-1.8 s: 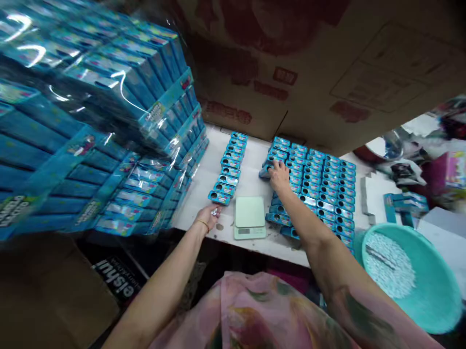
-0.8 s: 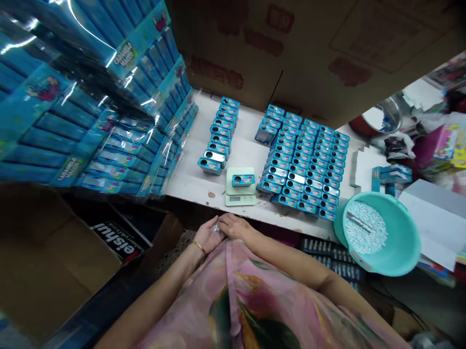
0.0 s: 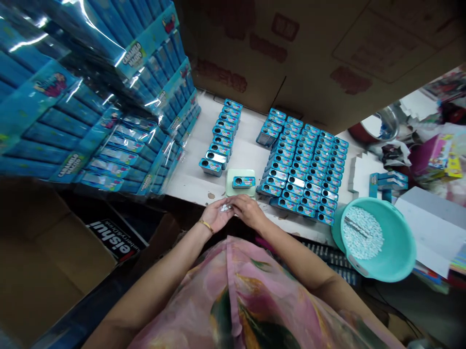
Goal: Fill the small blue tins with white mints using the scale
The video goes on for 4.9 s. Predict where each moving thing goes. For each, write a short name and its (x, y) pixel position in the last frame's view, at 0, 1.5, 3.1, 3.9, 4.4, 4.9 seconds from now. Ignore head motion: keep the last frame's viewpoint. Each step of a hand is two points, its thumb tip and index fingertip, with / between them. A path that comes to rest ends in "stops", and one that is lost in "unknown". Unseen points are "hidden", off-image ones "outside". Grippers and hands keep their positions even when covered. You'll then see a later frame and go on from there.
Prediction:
small blue tin: (244, 182) (203, 172) (207, 174) stops
small blue tin: (268, 136) (268, 136) (268, 136) (236, 171) (240, 179) (240, 179)
handful of white mints: (225, 207) (201, 192) hidden (196, 207) (195, 210) (215, 209)
left hand: (227, 199)/(230, 196) (203, 185)/(204, 180) (209, 191)/(206, 194) (200, 202)/(200, 202) (195, 207)/(196, 205) (214, 203)/(217, 202)
right hand: (233, 206)/(228, 205) (205, 182)/(205, 173) (257, 151)/(254, 152) (242, 174)/(239, 174) (252, 153)/(250, 151) (222, 202)/(217, 202)

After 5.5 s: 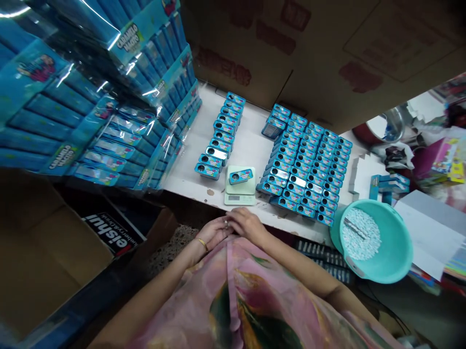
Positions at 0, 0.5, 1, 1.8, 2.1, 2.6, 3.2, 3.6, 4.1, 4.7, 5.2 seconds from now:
small blue tin: (240, 176) (241, 176) (229, 191) (239, 186) (240, 178) (244, 181) (244, 181) (244, 181) (197, 179) (203, 179) (203, 179)
small blue tin: (275, 126) (275, 126) (275, 126) (275, 126) (275, 126) (275, 126) (275, 126) (275, 126) (275, 126) (270, 130) (238, 175)
handful of white mints: (208, 210) (202, 213) (218, 196) (222, 192) (208, 201) (212, 207) (216, 215) (219, 221) (197, 201) (189, 214) (208, 213)
left hand: (229, 225)/(232, 216) (201, 209)/(205, 203) (214, 188)/(219, 186) (220, 186)/(223, 182) (208, 197)/(209, 190) (227, 227)/(231, 217) (230, 232)/(230, 228) (224, 220)/(225, 214) (199, 198)/(199, 190) (192, 210)/(193, 201) (210, 210)/(212, 203)
right hand: (233, 219)/(228, 211) (246, 180)/(245, 167) (240, 193)/(233, 184) (248, 188)/(244, 178) (245, 181)/(245, 172) (224, 229)/(222, 226) (224, 232)/(225, 230) (235, 206)/(232, 193) (204, 188)/(201, 183) (273, 124)/(271, 125) (246, 175)/(243, 175)

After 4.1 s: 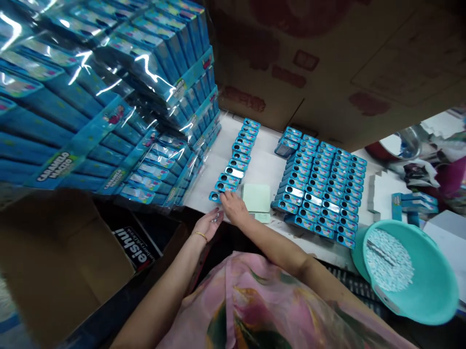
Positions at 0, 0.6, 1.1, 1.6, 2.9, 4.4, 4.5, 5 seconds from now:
small blue tin: (287, 146) (282, 148) (253, 192) (267, 135) stops
small blue tin: (291, 138) (291, 138) (291, 138) (291, 138) (291, 138) (285, 140) (283, 140) (255, 199)
handful of white mints: (216, 218) (208, 231) (226, 230) hidden hidden (208, 232) (210, 232) (226, 235)
left hand: (218, 215)/(218, 207) (211, 227)/(211, 218) (228, 228)/(230, 220) (241, 244)/(244, 233) (240, 238)/(243, 241) (211, 227)/(212, 221) (211, 227)/(213, 221) (227, 230)/(230, 226)
right hand: (223, 206)/(221, 202) (286, 145)/(284, 146) (263, 194)/(259, 194) (240, 248)/(238, 245) (238, 253)/(232, 250) (289, 141)/(285, 142) (288, 144)/(284, 146) (260, 203)/(257, 200)

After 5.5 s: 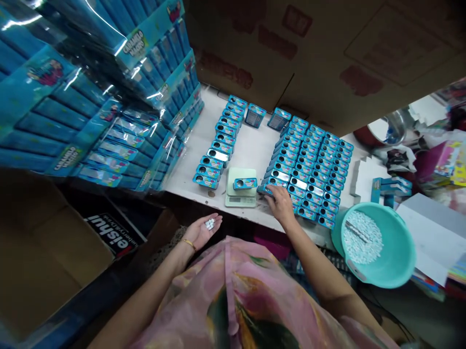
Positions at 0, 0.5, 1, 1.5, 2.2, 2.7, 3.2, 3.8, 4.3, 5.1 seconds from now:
handful of white mints: (210, 224) (205, 220) (225, 195) (221, 197) (215, 201) (217, 228) (218, 232) (219, 229) (224, 209) (207, 212)
left hand: (211, 218)/(215, 214) (205, 214)/(210, 210) (222, 185)/(228, 182) unknown
right hand: (266, 196)/(265, 186) (254, 187)/(252, 176) (238, 199)/(228, 192) (237, 210)/(225, 205) (250, 185)/(248, 177) (223, 229)/(218, 222) (223, 232)/(221, 229) (227, 230)/(223, 229) (234, 207)/(229, 205) (248, 189)/(246, 180)

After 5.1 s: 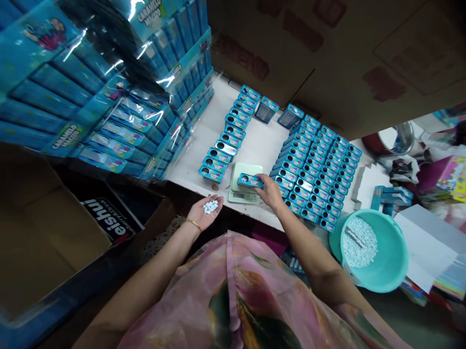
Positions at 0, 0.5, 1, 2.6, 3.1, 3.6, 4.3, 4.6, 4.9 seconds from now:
handful of white mints: (210, 207) (229, 192) (221, 195) (215, 229) (213, 230) (216, 229) (210, 213) (211, 211) (215, 205)
left hand: (211, 197)/(214, 194) (230, 183)/(233, 180) (221, 187)/(225, 183) (225, 219)/(231, 218) (225, 220)/(228, 219) (225, 218)/(226, 220) (213, 205)/(216, 204) (212, 202)/(216, 202) (216, 196)/(219, 194)
right hand: (254, 186)/(253, 177) (252, 195)/(245, 186) (256, 185)/(255, 175) (218, 237)/(214, 233) unknown

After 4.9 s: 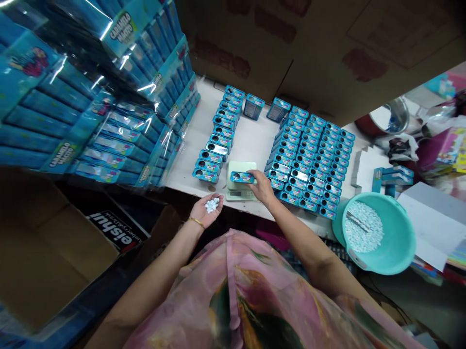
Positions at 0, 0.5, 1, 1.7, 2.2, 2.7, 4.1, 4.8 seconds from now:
handful of white mints: (212, 205) (219, 194) (210, 202) (214, 224) (209, 218) (220, 193) (223, 194) (204, 209)
left hand: (213, 196)/(215, 193) (220, 184)/(222, 180) (210, 194)/(213, 191) (216, 217)/(219, 215) (210, 211)/(213, 207) (221, 184)/(223, 180) (224, 184)/(226, 182) (203, 202)/(205, 198)
right hand: (249, 182)/(246, 173) (244, 192)/(238, 180) (247, 180)/(247, 169) (241, 210)/(238, 206) (251, 182)/(251, 167) (242, 190)/(235, 178) (247, 192)/(240, 181) (255, 186)/(255, 175)

